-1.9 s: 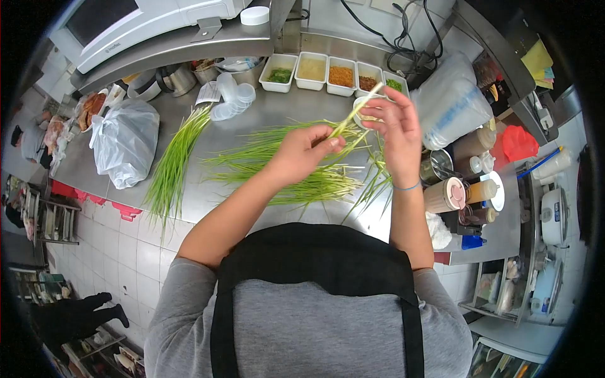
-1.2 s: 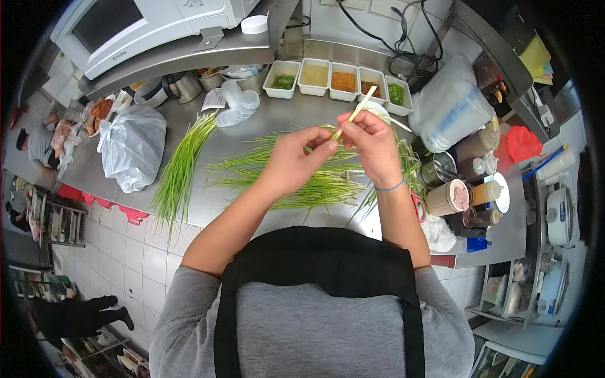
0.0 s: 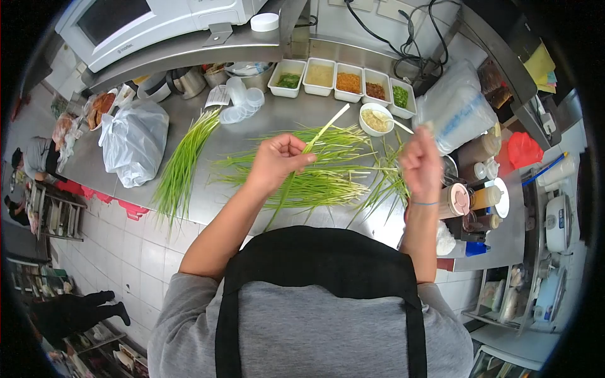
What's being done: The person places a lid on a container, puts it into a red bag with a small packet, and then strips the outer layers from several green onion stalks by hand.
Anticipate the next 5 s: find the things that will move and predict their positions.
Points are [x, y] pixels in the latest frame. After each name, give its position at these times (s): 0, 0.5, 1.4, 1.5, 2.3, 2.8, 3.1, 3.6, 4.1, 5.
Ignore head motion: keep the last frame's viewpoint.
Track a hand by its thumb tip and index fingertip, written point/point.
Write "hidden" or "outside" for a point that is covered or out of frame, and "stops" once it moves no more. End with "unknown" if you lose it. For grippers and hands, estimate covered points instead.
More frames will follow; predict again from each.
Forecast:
green onion stalk: [310, 146] [317, 152] [322, 157] [326, 160] [324, 157] [316, 156] [313, 151] [331, 146] [337, 149] [270, 134]
left hand: [312, 158]/[306, 151] [310, 162]/[310, 160] [313, 167]/[314, 163] [314, 169]/[315, 165] [316, 166]/[314, 164] [309, 164]/[307, 162] [305, 158]/[305, 153] [318, 157]/[317, 146] [322, 158]/[325, 151] [266, 138]/[273, 139]
right hand: [424, 133]/[419, 130] [324, 151]/[322, 153] [338, 147]/[335, 149] [331, 151]/[330, 154] [334, 149]/[331, 158] [406, 139]/[413, 141] [392, 173]/[402, 163] [330, 156]/[333, 155] [338, 155]/[337, 154] [496, 152]/[490, 143]

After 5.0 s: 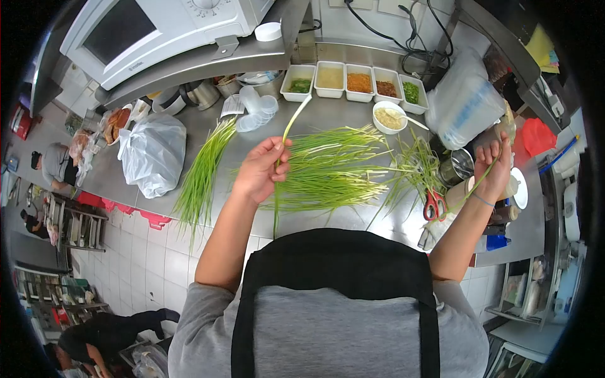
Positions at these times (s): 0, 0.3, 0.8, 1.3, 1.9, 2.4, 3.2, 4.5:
green onion stalk: [285, 139] [191, 121] [205, 159] hidden hidden hidden hidden hidden
green onion stalk: hidden hidden hidden hidden [355, 176] [351, 168] [364, 134] [327, 159]
thin green onion outer leaf: [492, 166] [483, 170] [441, 150] hidden hidden hidden hidden hidden
left hand: [281, 144]/[288, 144] [189, 126]/[196, 125] [225, 162]/[199, 137] [231, 138]/[210, 116] [343, 198]/[344, 188] [333, 180]/[330, 166] [356, 144]/[362, 143] [316, 172]/[316, 172]
right hand: [508, 141]/[501, 131] [498, 138]/[493, 133] [441, 129]/[444, 122] [373, 163]/[369, 162] [376, 181]/[373, 179] [380, 165]/[379, 164] [399, 107]/[394, 89] [410, 119]/[408, 120]

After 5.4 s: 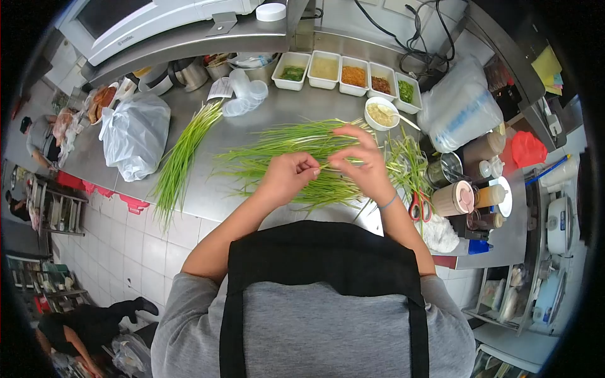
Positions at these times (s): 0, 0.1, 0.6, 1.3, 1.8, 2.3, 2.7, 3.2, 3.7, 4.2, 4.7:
green onion stalk: [323, 166] [326, 164] [321, 167] [161, 128] hidden hidden hidden hidden hidden hidden hidden
green onion stalk: hidden hidden hidden hidden hidden [337, 175] [343, 158] [337, 147] [332, 146] [340, 151] [330, 154]
left hand: [317, 171]/[317, 170] [316, 171]/[316, 170] [309, 173]/[307, 171] [156, 137]/[155, 136] [234, 136]/[230, 118] [305, 197]/[302, 192] [337, 172]/[338, 163] [327, 156]/[325, 155] [319, 155]/[319, 155] [326, 161]/[326, 159] [316, 164]/[315, 164]
right hand: [335, 164]/[336, 155] [352, 150]/[355, 143] [355, 151]/[365, 140] [405, 174]/[408, 172] [402, 177]/[394, 170] [366, 171]/[365, 165] [378, 129]/[376, 122] [344, 146]/[344, 147] [410, 128]/[409, 129] [365, 150]/[366, 149] [420, 137]/[414, 140]

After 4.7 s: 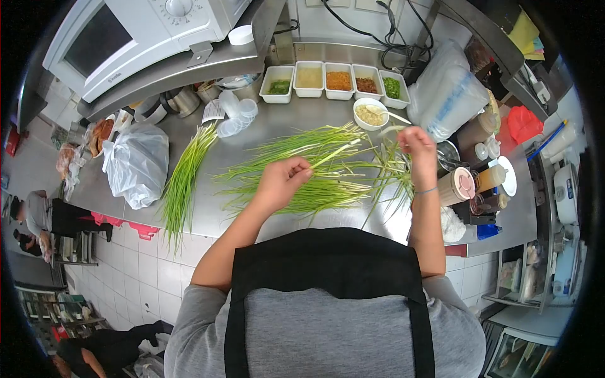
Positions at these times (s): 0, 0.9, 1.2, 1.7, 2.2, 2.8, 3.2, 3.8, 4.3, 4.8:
green onion stalk: [321, 162] [324, 169] [323, 168] [326, 171] [327, 168] [329, 177] [335, 173] [182, 169] [181, 168] hidden
left hand: [309, 173]/[308, 172] [310, 175]/[307, 172] [310, 177]/[307, 173] [313, 178]/[310, 174] [320, 179]/[322, 173] [319, 189]/[311, 173] [321, 185]/[316, 170] [190, 163]/[189, 152] [196, 165]/[176, 145] [209, 163]/[188, 144]
right hand: [407, 131]/[402, 135] [358, 156]/[359, 151] [397, 165]/[399, 159] [348, 169]/[347, 160] [386, 177]/[389, 170] [400, 136]/[391, 138] [338, 174]/[343, 159] [439, 150]/[429, 153] [419, 154]/[415, 161] [370, 179]/[369, 168]

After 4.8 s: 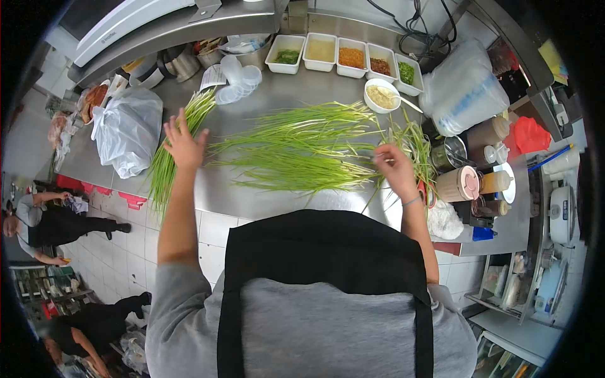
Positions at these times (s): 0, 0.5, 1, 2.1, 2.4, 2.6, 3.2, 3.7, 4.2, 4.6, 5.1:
green onion stalk: hidden hidden hidden hidden hidden hidden hidden hidden hidden [333, 99] [347, 100]
spread pile of green onions: [301, 148] [294, 144] [300, 135] [300, 135] [300, 135] [300, 135] [300, 135] [303, 135] [306, 140] stops
left hand: [203, 131]/[182, 110] [258, 184]/[241, 158] [265, 206]/[258, 183] [238, 287]/[233, 272] [217, 283]/[217, 285] [204, 262]/[204, 265] [315, 195]/[324, 181] [309, 158]/[308, 138] [309, 192]/[312, 175] [308, 142]/[298, 107] [344, 106]/[351, 97]
right hand: [376, 164]/[376, 153] [351, 130]/[355, 118] [346, 171]/[348, 159] [336, 199]/[347, 184] [345, 221]/[345, 213] [310, 210]/[307, 205] [402, 178]/[400, 175] [371, 165]/[368, 162] [362, 162]/[364, 157] [419, 81]/[421, 76] [385, 53]/[381, 40]

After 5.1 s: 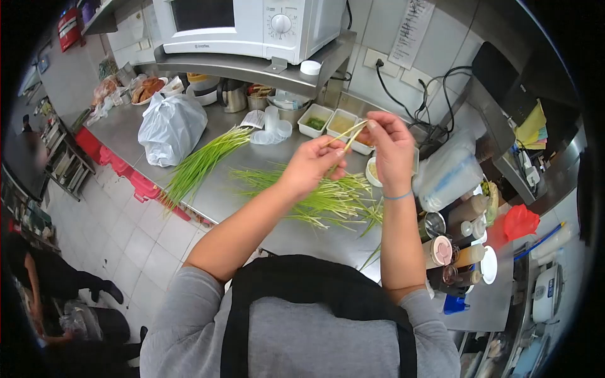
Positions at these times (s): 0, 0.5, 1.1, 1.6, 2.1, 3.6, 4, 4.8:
green onion stalk: [344, 149] [280, 177] [288, 192] [291, 187] [271, 172] hidden hidden hidden
left hand: [342, 153]/[348, 150] [278, 185]/[285, 169] [285, 200]/[284, 193] [284, 195]/[281, 187] [266, 179]/[266, 174] [258, 219]/[252, 196] [298, 225]/[310, 200] [304, 155]/[313, 143]
right hand: [371, 123]/[371, 115] [400, 199]/[403, 196] [293, 177]/[292, 175] [299, 190]/[301, 191] [404, 158]/[399, 158] [393, 193]/[405, 183] [352, 237]/[358, 240] [348, 212]/[349, 208]

